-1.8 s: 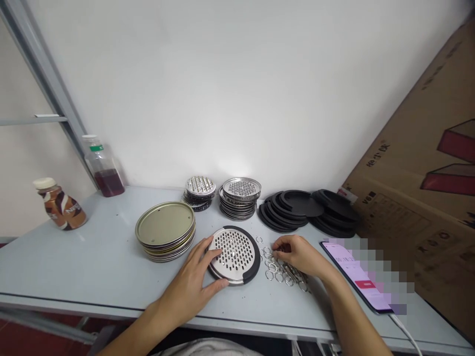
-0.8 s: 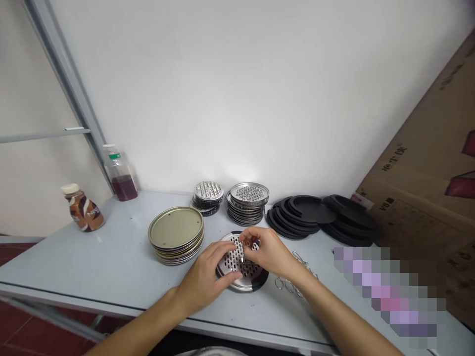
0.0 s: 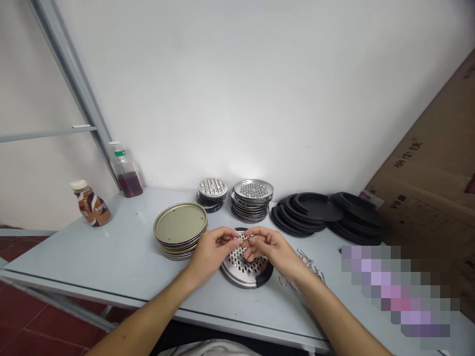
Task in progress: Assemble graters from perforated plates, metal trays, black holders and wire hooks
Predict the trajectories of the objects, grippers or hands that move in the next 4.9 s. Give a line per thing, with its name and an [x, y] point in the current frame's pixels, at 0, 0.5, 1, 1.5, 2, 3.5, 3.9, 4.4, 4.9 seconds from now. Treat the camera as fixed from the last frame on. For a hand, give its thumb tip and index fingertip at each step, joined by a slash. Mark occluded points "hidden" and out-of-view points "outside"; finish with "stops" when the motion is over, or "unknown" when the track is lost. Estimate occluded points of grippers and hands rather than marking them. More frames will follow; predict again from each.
right hand: [249, 238]/[245, 236] [245, 237]/[244, 236] [244, 247]/[231, 238] [246, 239]/[241, 234] [245, 242]/[237, 237] [246, 241]/[241, 237] [246, 240]/[239, 236] [247, 240]/[240, 238] [247, 240]/[241, 239]

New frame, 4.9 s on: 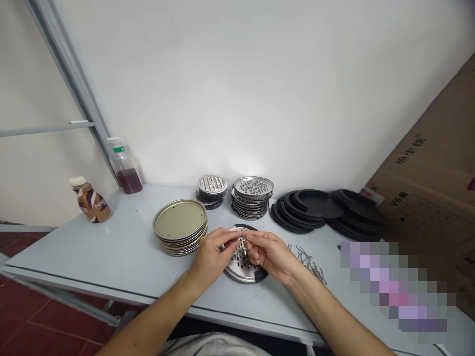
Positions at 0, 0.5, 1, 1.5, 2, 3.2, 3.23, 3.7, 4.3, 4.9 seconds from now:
left hand: [239, 242]/[247, 233] [237, 239]/[247, 232] [236, 238]/[245, 234] [237, 238]/[241, 237] [238, 237]/[239, 235] [234, 236]/[240, 235] [233, 235]/[239, 234] [234, 237]/[240, 237] [235, 242]/[241, 241] [229, 232]/[236, 230]
right hand: [246, 236]/[240, 235] [245, 239]/[241, 237] [242, 243]/[237, 241] [245, 238]/[240, 236] [241, 241]/[239, 232] [245, 240]/[234, 237] [245, 239]/[234, 237] [244, 240]/[233, 238] [244, 244]/[233, 248] [242, 239]/[239, 250]

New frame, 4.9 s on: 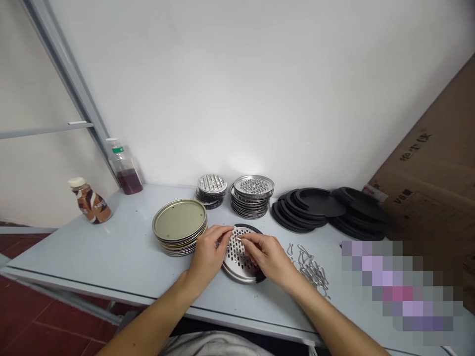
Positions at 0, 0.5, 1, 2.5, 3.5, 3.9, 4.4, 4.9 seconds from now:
perforated grater in black holder: [243, 255] [243, 255] [247, 254] [247, 252] [249, 268] [250, 269] [244, 270] [243, 271]
small wire hook: [239, 237] [242, 236] [260, 228] [260, 227] [259, 229] [261, 229] [256, 237] [244, 233]
left hand: [229, 233]/[236, 230] [237, 240]/[242, 240] [253, 290]/[253, 238] [230, 230]/[228, 221] [250, 298]/[252, 248] [243, 255]/[247, 238] [233, 263]/[248, 263] [233, 259]/[245, 255]
right hand: [242, 240]/[239, 251] [242, 237]/[243, 231] [261, 224]/[261, 226] [264, 226]/[258, 222] [264, 229]/[256, 225] [265, 233]/[257, 227] [259, 237]/[254, 242] [249, 234]/[245, 233]

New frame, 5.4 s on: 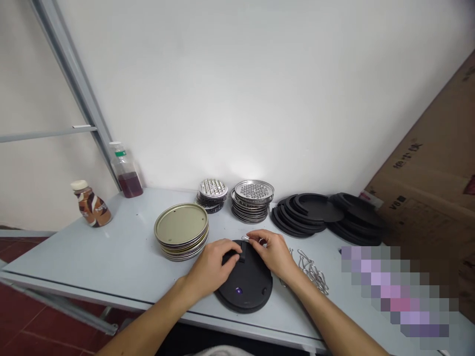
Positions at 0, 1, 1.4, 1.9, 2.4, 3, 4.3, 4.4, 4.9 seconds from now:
left hand: [236, 255]/[244, 253] [237, 240]/[242, 241] [237, 240]/[243, 241] [236, 241]/[244, 242] [239, 242]/[247, 244] [240, 241]/[247, 241] [248, 334]/[254, 267] [245, 336]/[252, 267] [244, 318]/[249, 264]
right hand: [252, 239]/[245, 237] [255, 245]/[242, 242] [254, 245]/[241, 242] [253, 247]/[242, 245] [254, 247]/[247, 248] [255, 247]/[248, 245] [256, 239]/[250, 238] [256, 239]/[249, 237] [256, 234]/[255, 237]

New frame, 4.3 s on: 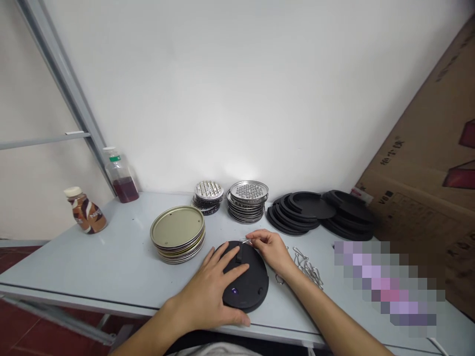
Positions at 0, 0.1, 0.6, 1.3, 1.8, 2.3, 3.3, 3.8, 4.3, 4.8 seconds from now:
perforated grater in black holder: [239, 276] [238, 275] [240, 272] [235, 255] [244, 269] [244, 275] [244, 279] [244, 277] [243, 277] [249, 276]
left hand: [245, 331]/[249, 265] [242, 334]/[248, 265] [241, 316]/[245, 263] [208, 254]/[210, 232] [230, 262]/[227, 242] [221, 259]/[218, 259] [242, 328]/[245, 263] [239, 329]/[244, 260] [239, 328]/[243, 260] [226, 291]/[245, 265]
right hand: [251, 238]/[245, 237] [251, 238]/[245, 237] [251, 233]/[251, 236] [260, 228]/[254, 228] [249, 234]/[245, 226] [250, 236]/[242, 227] [245, 265]/[240, 243] [249, 325]/[249, 256] [249, 323]/[247, 256] [253, 313]/[251, 261]

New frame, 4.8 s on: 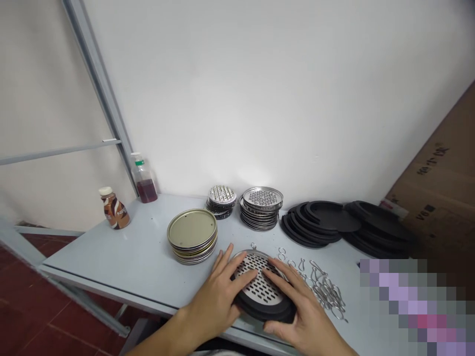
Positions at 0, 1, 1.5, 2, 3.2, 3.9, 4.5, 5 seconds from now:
perforated grater in black holder: [261, 285] [186, 197] [184, 207] stops
olive-gold round metal tray: [191, 229] [191, 229] [191, 229] [191, 229] [193, 227] [252, 271] stops
left hand: [238, 298]/[258, 273] [178, 202]/[181, 197] [176, 220]/[170, 215] [176, 212]/[178, 208] [184, 242]/[172, 240] [242, 299]/[235, 289] [244, 303]/[238, 290] [245, 293]/[241, 266]
right hand: [265, 325]/[264, 270] [262, 296]/[263, 263] [266, 289]/[265, 268] [267, 290]/[268, 262] [268, 290]/[269, 263] [286, 277]/[276, 264] stops

